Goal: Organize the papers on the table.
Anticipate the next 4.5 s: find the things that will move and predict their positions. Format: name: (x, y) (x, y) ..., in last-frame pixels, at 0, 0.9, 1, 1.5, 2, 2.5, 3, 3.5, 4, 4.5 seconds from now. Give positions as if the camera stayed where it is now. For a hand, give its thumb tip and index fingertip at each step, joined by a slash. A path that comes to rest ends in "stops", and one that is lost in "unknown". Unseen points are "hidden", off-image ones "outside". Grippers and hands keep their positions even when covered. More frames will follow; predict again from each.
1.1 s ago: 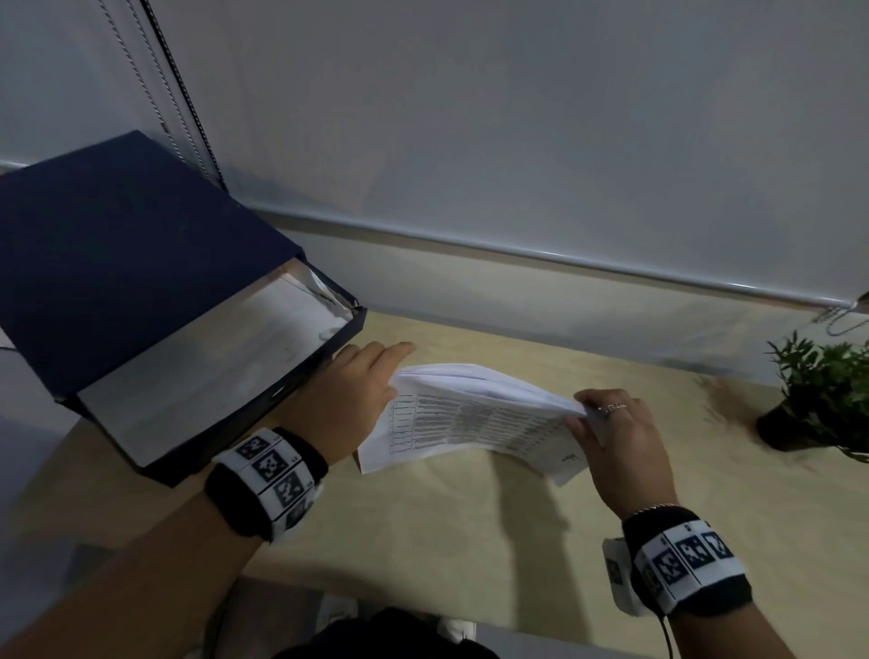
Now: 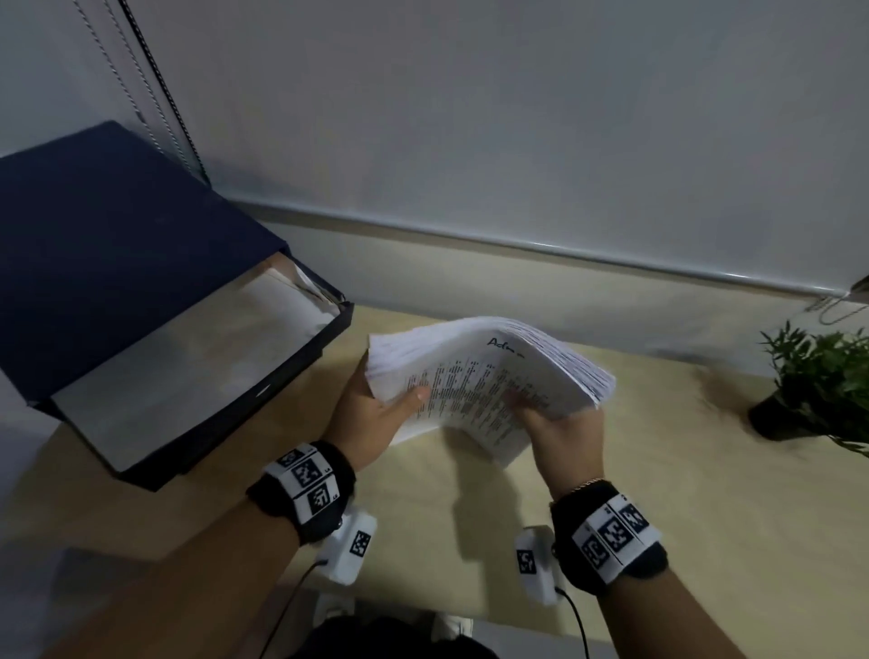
stack of printed white papers: (478, 382) (477, 372) (474, 368) (478, 372) (446, 448) (455, 419) (478, 365) (479, 353) (470, 360) (484, 325)
left hand: (428, 387)/(417, 357) (358, 317)/(365, 291) (377, 323)/(377, 294) (403, 376)/(396, 351) (397, 411)/(380, 398) (393, 406)/(387, 392) (426, 378)/(392, 339) (427, 314)/(403, 292) (419, 296)/(398, 284) (437, 284)/(424, 273)
right hand: (506, 401)/(524, 370) (525, 362)/(556, 339) (518, 371)/(548, 345) (506, 401)/(518, 386) (479, 439)/(504, 428) (512, 429)/(504, 430) (511, 395)/(552, 368) (547, 322)/(598, 287) (524, 339)/(539, 317) (545, 326)/(649, 269)

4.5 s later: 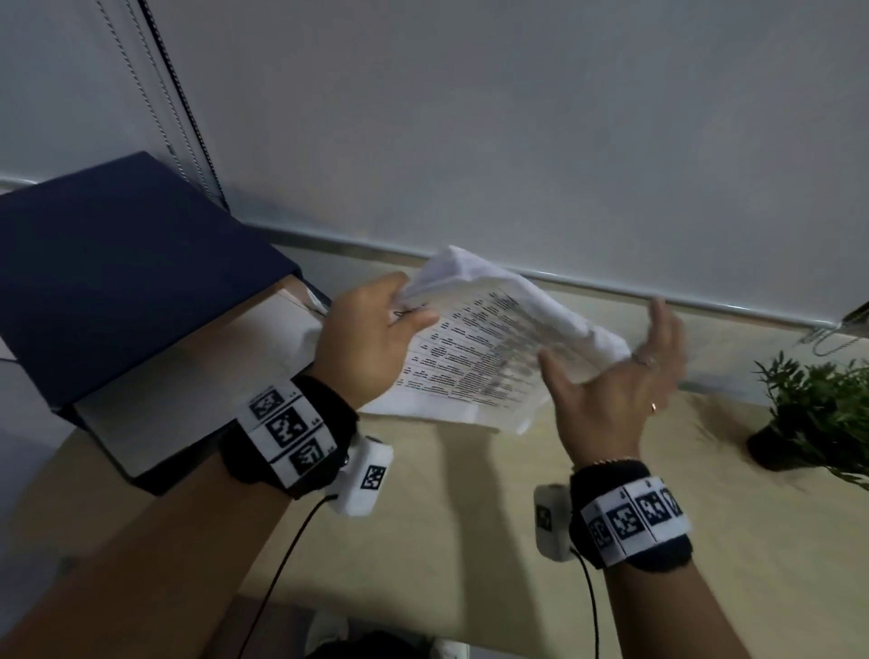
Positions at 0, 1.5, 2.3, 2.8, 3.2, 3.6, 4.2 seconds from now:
stack of printed white papers: (482, 347) (477, 428) (483, 439) (458, 479) (458, 470) (485, 421) (453, 479)
left hand: (440, 308)/(428, 297) (400, 399)/(409, 380) (395, 396)/(384, 362) (376, 436)/(358, 432) (373, 442)/(373, 433) (384, 418)/(372, 403) (367, 444)/(355, 435)
right hand: (540, 349)/(636, 299) (580, 439)/(575, 424) (585, 415)/(587, 412) (534, 491)/(571, 477) (533, 484)/(553, 485) (562, 452)/(573, 440) (541, 488)/(560, 472)

